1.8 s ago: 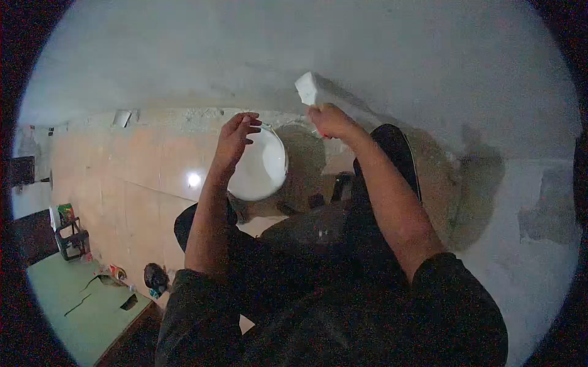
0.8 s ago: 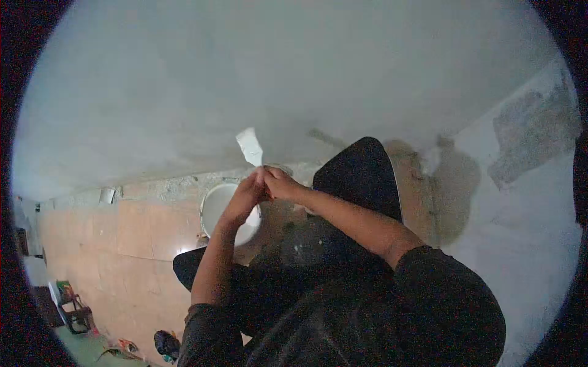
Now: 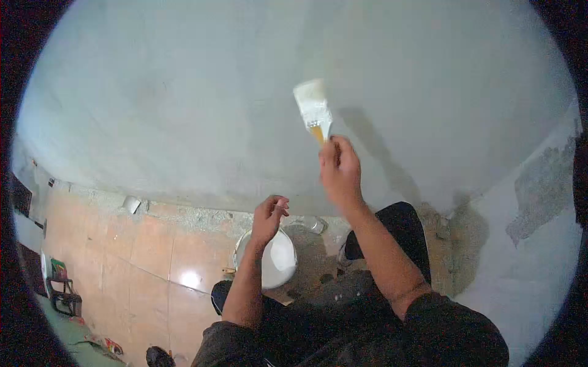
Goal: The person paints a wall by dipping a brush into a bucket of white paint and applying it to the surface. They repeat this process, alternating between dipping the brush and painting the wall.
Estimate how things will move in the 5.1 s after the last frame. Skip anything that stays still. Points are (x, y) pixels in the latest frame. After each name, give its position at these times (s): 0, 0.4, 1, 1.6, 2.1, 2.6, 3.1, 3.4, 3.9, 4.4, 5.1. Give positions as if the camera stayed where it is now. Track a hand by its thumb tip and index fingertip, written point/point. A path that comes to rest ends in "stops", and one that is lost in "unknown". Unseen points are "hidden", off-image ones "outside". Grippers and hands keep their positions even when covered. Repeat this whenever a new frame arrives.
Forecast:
paintbrush with yellow and red handle: (319, 125) (312, 137) (304, 16) (296, 156) (335, 23) (310, 154) (291, 35) (288, 66) (293, 169) outside (310, 171)
left hand: (282, 200)/(286, 203) (281, 195)/(285, 197) (292, 205)/(296, 203) (288, 203)/(291, 203) (287, 203)/(291, 204) (289, 206)/(294, 205) (294, 209)/(297, 209) (284, 203)/(290, 204) (269, 198)/(277, 200) stops
right hand: (325, 145)/(326, 144) (310, 149)/(306, 160) (310, 13)/(300, 28) (292, 169)/(292, 181) (335, 42)/(323, 69) (308, 168)/(312, 168) (296, 35)/(291, 51) (285, 82)/(289, 92) (284, 183)/(287, 186) (314, 1)/(303, 23) (305, 181)/(304, 188)

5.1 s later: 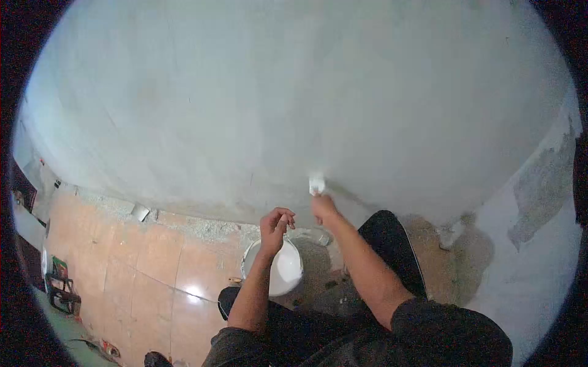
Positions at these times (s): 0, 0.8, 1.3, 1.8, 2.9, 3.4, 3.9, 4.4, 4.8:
paintbrush with yellow and red handle: (317, 189) (311, 180) (298, 190) (300, 199) (458, 114) (523, 107) (542, 51) hidden (494, 5)
left hand: (285, 214)/(291, 216) (289, 217)/(293, 218) (281, 211)/(287, 210) (277, 210)/(283, 210) (345, 226)/(346, 228) (460, 184)/(464, 181) (532, 73)/(531, 76) (537, 75)/(530, 77) (529, 79)/(521, 81)
right hand: (312, 198)/(312, 204) (311, 193)/(313, 195) (300, 199)/(301, 202) (299, 213)/(302, 214) (459, 147)/(452, 143) (530, 131)/(532, 118) (551, 68)/(549, 60) unknown

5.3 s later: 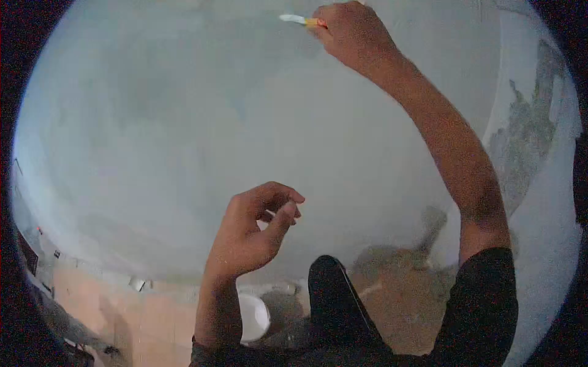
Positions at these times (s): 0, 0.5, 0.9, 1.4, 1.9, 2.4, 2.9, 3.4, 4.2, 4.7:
paintbrush with yellow and red handle: (306, 21) (297, 252) (262, 253) (268, 261) (190, 191) (202, 183) (234, 169) (220, 183) (221, 158) (190, 132)
left hand: (293, 208)/(297, 203) (284, 270)/(290, 271) (235, 267)/(249, 271) (228, 273)/(235, 272) (153, 241)/(160, 239) (155, 208)/(161, 205) (204, 213)/(210, 209) (169, 180)/(177, 175) (171, 191)/(179, 186) (169, 196)/(177, 194)
right hand: (318, 32)/(335, 34) (317, 259)/(312, 264) (273, 274)/(270, 269) (259, 272)/(267, 269) (191, 204)/(193, 195) (203, 189)/(206, 189) (233, 180)/(235, 180) (225, 182)/(226, 179) (216, 165)/(224, 170) (188, 142)/(195, 148)

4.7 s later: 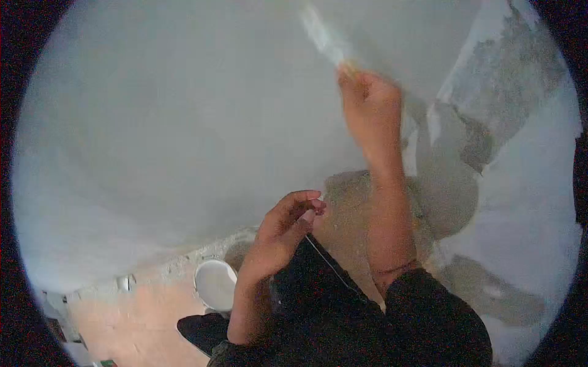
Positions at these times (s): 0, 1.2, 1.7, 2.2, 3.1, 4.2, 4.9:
paintbrush with yellow and red handle: (334, 51) (228, 271) (228, 267) (228, 266) (227, 271) (233, 270) (237, 278)
left hand: (312, 213)/(318, 198) (183, 281)/(185, 283) (177, 282)/(179, 281) (175, 283)/(178, 283) (176, 282)/(177, 282) (179, 276)/(181, 276) (180, 280)/(181, 281)
right hand: (345, 75)/(348, 89) (227, 273)/(232, 274) (229, 268)/(229, 270) (231, 267)/(231, 268) (231, 276)/(230, 275) (236, 268)/(237, 266) (241, 276)/(241, 275)

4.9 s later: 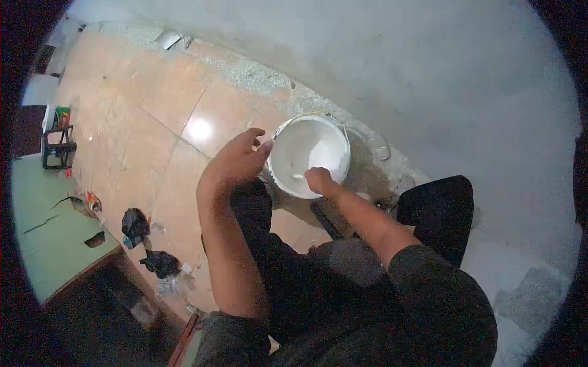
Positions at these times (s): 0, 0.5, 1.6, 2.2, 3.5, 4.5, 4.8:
paintbrush with yellow and red handle: (302, 177) (302, 162) (363, 176) (367, 197) (349, 100) (342, 75) (343, 99)
left hand: (268, 143)/(260, 136) (220, 119)/(221, 100) (366, 205)/(371, 199) (371, 227)/(370, 221) (347, 109)/(345, 118) (337, 83)/(333, 97) (342, 108)/(340, 117)
right hand: (310, 181)/(310, 178) (324, 168)/(316, 165) (369, 202)/(364, 199) (364, 226)/(353, 218) (433, 92)/(408, 94) (370, 143)/(382, 156) (374, 144)/(389, 160)

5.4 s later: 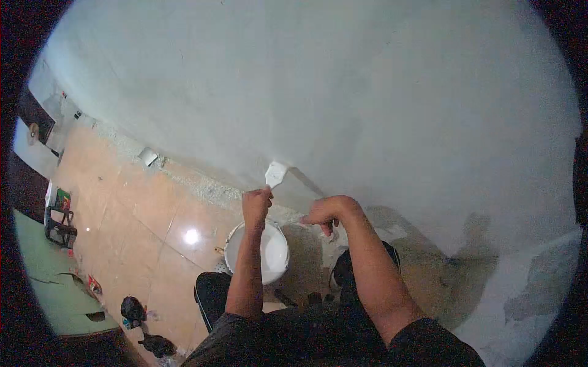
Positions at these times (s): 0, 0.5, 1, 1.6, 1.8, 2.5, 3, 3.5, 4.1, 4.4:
paintbrush with yellow and red handle: (272, 180) (279, 185) (278, 183) (281, 181) (285, 196) (273, 179) (293, 202) (299, 193) (294, 195) (292, 212)
left hand: (268, 187)/(271, 199) (278, 191)/(281, 202) (276, 189)/(275, 199) (280, 188)/(285, 200) (282, 203)/(286, 212) (268, 187)/(271, 201) (289, 210)/(287, 216) (297, 201)/(294, 211) (294, 202)/(293, 211) (299, 223)/(289, 224)
right hand: (301, 227)/(319, 231) (303, 221)/(329, 229) (296, 221)/(319, 231) (308, 222)/(327, 227) (308, 219)/(329, 227) (309, 222)/(328, 228) (321, 217)/(340, 225) (316, 219)/(335, 226) (326, 219)/(341, 226) (318, 219)/(335, 224)

